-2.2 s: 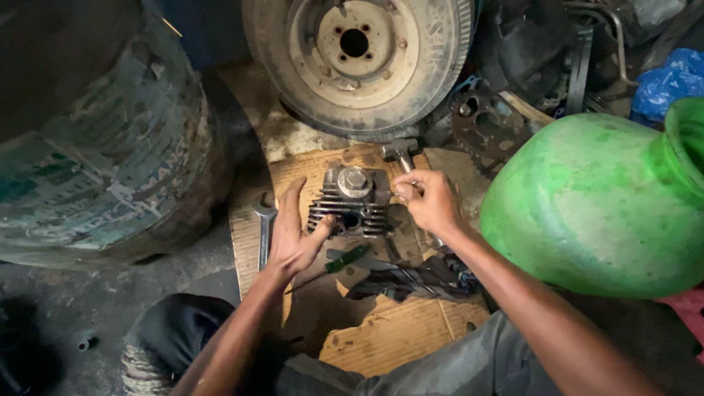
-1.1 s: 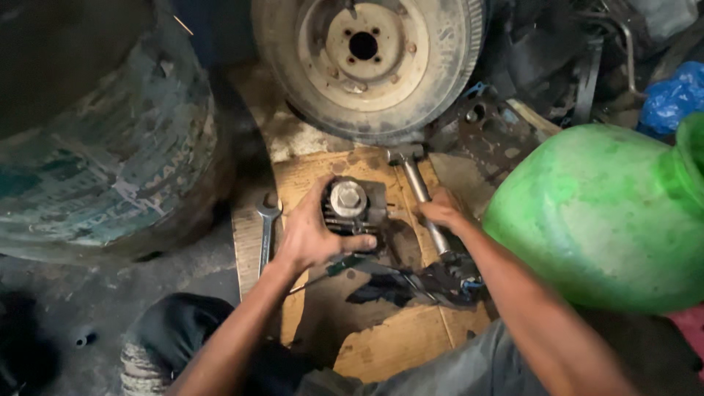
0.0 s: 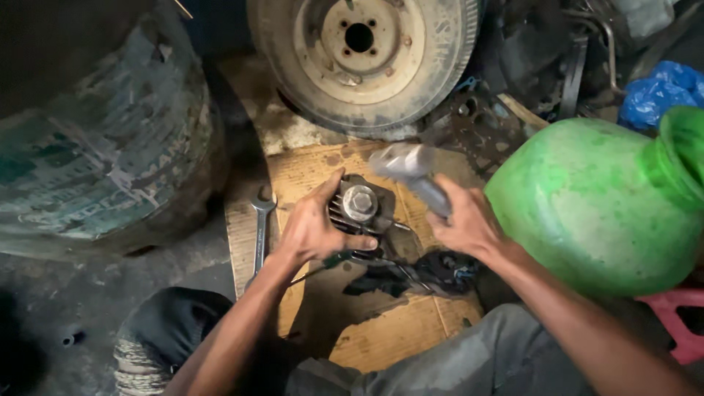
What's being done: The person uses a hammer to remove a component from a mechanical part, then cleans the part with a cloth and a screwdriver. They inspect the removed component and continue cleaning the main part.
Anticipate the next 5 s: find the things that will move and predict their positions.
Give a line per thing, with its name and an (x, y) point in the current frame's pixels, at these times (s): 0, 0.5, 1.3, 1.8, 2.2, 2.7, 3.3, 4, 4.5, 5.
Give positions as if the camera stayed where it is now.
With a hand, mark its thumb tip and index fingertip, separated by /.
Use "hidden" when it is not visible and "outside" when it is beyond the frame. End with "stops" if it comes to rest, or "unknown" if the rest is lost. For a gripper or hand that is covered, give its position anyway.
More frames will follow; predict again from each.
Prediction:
finned metal cylinder head: (361, 215) (357, 214) (357, 220) (358, 218) (355, 200) (349, 196) (350, 198) (355, 205) (363, 210) (362, 217)
steel hammer: (418, 181) (389, 186) (375, 194) (369, 203) (389, 207) (409, 187) (402, 183) (421, 161) (400, 171) (368, 182)
round metal hex cap: (359, 202) (354, 200) (359, 205) (355, 189) (353, 177) (343, 171) (345, 176) (350, 187) (359, 195) (363, 200)
left hand: (373, 249)/(336, 169) (368, 244)/(329, 171) (370, 241)/(348, 181) (371, 233)/(354, 183) (366, 225)/(327, 159) (364, 213)/(336, 162) (365, 217)/(324, 160) (368, 231)/(326, 163) (374, 237)/(335, 171) (375, 238)/(356, 189)
right hand: (433, 215)/(435, 183) (422, 216)/(412, 187) (403, 219)/(402, 198) (408, 232)/(400, 207) (424, 232)/(417, 209) (429, 219)/(427, 193) (429, 219)/(435, 210) (427, 203)/(430, 195) (417, 212)/(423, 194) (404, 215)/(398, 186)

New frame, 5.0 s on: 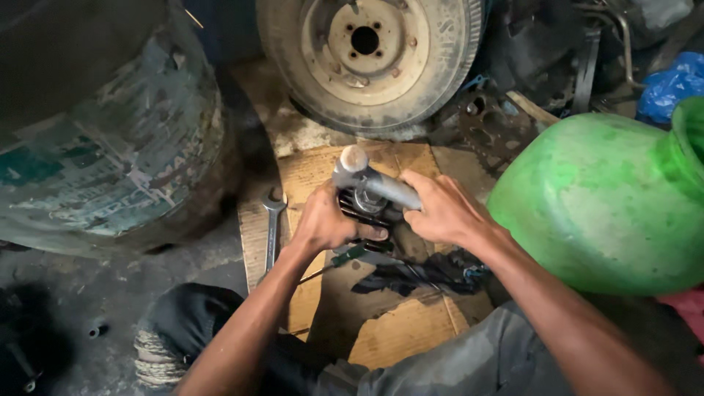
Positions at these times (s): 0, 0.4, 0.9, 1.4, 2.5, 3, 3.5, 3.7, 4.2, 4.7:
finned metal cylinder head: (367, 216) (365, 211) (364, 204) (361, 200) (365, 214) (362, 208) (358, 195) (358, 196) (361, 203) (363, 209)
steel hammer: (373, 181) (388, 197) (400, 207) (415, 190) (377, 179) (379, 204) (400, 198) (430, 170) (407, 168) (405, 166)
round metal hex cap: (368, 199) (365, 194) (361, 187) (357, 180) (362, 197) (357, 185) (353, 173) (351, 176) (357, 186) (361, 198)
left hand: (380, 236)/(362, 188) (379, 234)/(342, 168) (380, 221)/(344, 161) (373, 221)/(349, 164) (375, 236)/(356, 179) (374, 230)/(352, 179) (375, 215)/(339, 163) (371, 214)/(346, 167) (373, 228)/(352, 171) (373, 240)/(358, 188)
right hand: (410, 213)/(403, 185) (422, 228)/(420, 204) (431, 221)/(424, 201) (447, 222)/(440, 208) (418, 211)/(412, 199) (418, 223)/(408, 203) (437, 233)/(432, 214) (440, 206)/(445, 201) (423, 210)/(427, 203) (418, 203)/(430, 187)

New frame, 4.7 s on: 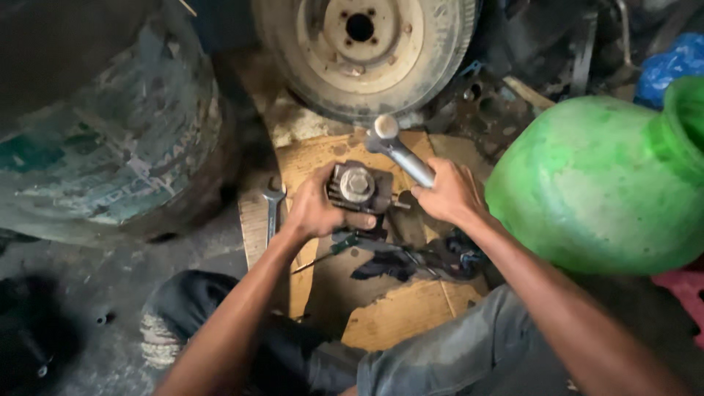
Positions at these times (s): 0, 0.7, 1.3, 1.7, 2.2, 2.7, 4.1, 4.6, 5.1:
finned metal cylinder head: (360, 196) (363, 202) (331, 167) (355, 168) (357, 171) (318, 185) (318, 185) (319, 212) (332, 224)
steel hammer: (398, 151) (414, 161) stops
open-ended wrench: (272, 216) (272, 216) (272, 216) (272, 216) (272, 216) (272, 246) (403, 186) (412, 179) (390, 178)
round metal hex cap: (356, 184) (361, 198) (313, 172) (360, 190) (373, 185) (343, 166) hidden hidden (325, 188)
dark cloth rag: (420, 260) (420, 260) (420, 260) (420, 260) (420, 260) (412, 265) (440, 270) stops
left hand: (369, 225)/(355, 175) (377, 237)/(336, 167) (349, 197)/(295, 134) (345, 209)/(311, 162) (332, 146)/(323, 149) (272, 217)/(244, 213) (297, 234)/(277, 204) (320, 261)/(306, 262) (346, 212)/(300, 167)
right hand: (414, 189)/(426, 174) (390, 187)/(404, 224) (346, 147)/(362, 160) (390, 178)/(396, 172) (392, 165)/(392, 174) (384, 250)/(383, 229) (394, 194)/(386, 202) (419, 191)/(413, 184) (417, 181)/(396, 169)

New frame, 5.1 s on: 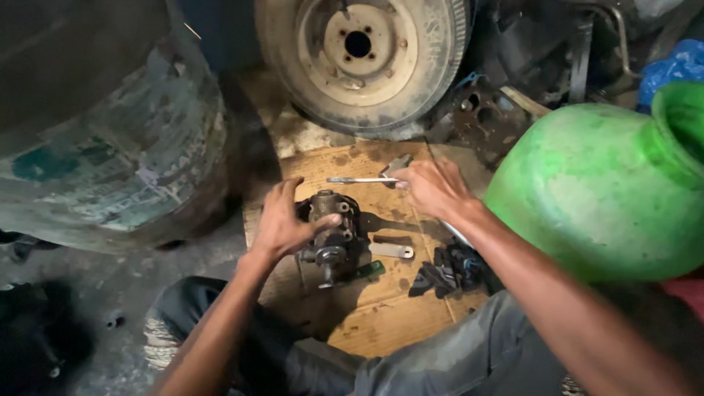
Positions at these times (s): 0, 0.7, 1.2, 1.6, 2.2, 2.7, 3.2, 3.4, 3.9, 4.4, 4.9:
finned metal cylinder head: (330, 229) (330, 226) (328, 227) (329, 228) (328, 224) (324, 214) (332, 197) (332, 195) (330, 195) (313, 191) (309, 194)
open-ended wrench: (374, 180) (341, 178) (355, 185) (411, 201) (416, 247) stops
round metal hex cap: (324, 195) hidden hidden hidden hidden hidden hidden hidden (351, 197) (338, 208) (339, 207)
left hand: (342, 217)/(298, 175) (340, 217)/(323, 171) (342, 218)/(323, 175) (341, 193)/(316, 171) (301, 171)/(296, 173) (312, 152)/(311, 159) (326, 154)/(313, 151) (317, 172)/(298, 168) (313, 160)/(306, 155) (290, 159)/(281, 159) (287, 175)/(271, 171)
right hand: (414, 187)/(393, 176) (395, 198)/(384, 187) (406, 201)/(387, 191) (436, 227)/(434, 219) (328, 177)/(343, 180) (333, 192)/(344, 191) (358, 182)/(365, 189) (351, 193)/(362, 196) (348, 199)/(356, 178) (330, 214)/(319, 191) (325, 216)/(342, 183)

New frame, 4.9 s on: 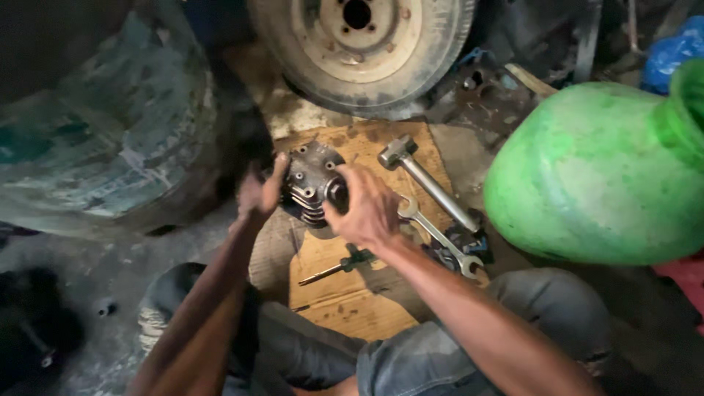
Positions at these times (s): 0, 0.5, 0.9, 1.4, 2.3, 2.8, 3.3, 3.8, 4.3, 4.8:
round metal hex cap: (338, 195) (339, 194) (337, 196) (336, 194) (343, 235) (346, 180) (337, 199) (355, 225) (371, 234) (364, 235)
dark cloth rag: (456, 251) (456, 251) (456, 251) (456, 251) (456, 251) (456, 251) (456, 251) (423, 269) (458, 219) (440, 280)
left hand: (284, 162)/(266, 157) (283, 166)/(262, 163) (284, 167)/(265, 163) (305, 179)/(272, 156) (342, 245)/(341, 218) (327, 167)/(357, 175) (331, 174)/(357, 193) (351, 203)/(391, 209) (356, 200)/(402, 214) (354, 200)/(392, 221)
right hand: (325, 204)/(342, 170) (338, 205)/(348, 192) (330, 209)/(336, 181) (330, 199)/(340, 171) (358, 219)/(361, 205) (359, 179)/(366, 173) (413, 233)/(412, 216) (421, 262)/(423, 250) (469, 170)/(467, 157) (406, 241)/(406, 223)

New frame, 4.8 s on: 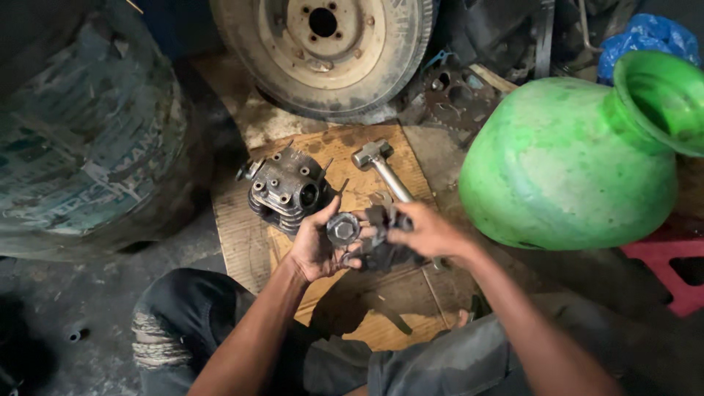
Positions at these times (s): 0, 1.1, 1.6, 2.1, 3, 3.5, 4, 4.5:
round metal hex cap: (343, 229) hidden (339, 225) (335, 229) (329, 237) (337, 231) (346, 225) hidden
dark cloth rag: (385, 234) (368, 249) (363, 213) (355, 213) (365, 207) (340, 224) (377, 204) (349, 234)
left hand: (331, 195)/(370, 214) (364, 224)/(384, 233) (330, 203)/(358, 207) (350, 221)/(376, 215) (326, 200)/(359, 210) (335, 214)/(364, 220) (309, 194)/(362, 194) (332, 203)/(366, 213)
right hand: (385, 232)/(384, 216) (365, 200)/(372, 205) (354, 216)/(365, 193) (351, 212)/(365, 204) (366, 199)/(361, 188) (334, 221)/(345, 213) (384, 181)/(375, 191) (342, 252)/(349, 229)

